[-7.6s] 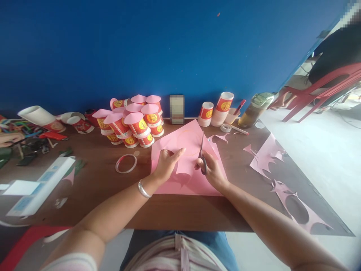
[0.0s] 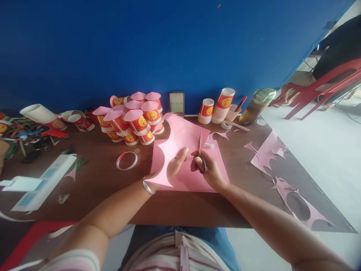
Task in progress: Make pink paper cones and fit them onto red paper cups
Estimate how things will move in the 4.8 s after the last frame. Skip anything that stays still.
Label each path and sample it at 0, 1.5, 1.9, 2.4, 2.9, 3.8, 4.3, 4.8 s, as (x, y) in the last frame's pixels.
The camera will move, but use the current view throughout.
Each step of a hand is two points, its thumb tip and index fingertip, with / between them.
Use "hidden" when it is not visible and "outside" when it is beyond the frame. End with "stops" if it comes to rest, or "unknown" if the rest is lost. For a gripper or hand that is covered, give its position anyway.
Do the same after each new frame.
pink paper sheet with curved cutouts: (179, 143) (177, 139) (178, 138) stops
right hand: (195, 154)/(192, 158) (196, 156)/(193, 160) (195, 156)/(192, 160) (194, 157)/(192, 162) (193, 157)/(192, 163) (193, 156)/(191, 161) (193, 156)/(193, 164) (192, 157)/(193, 165)

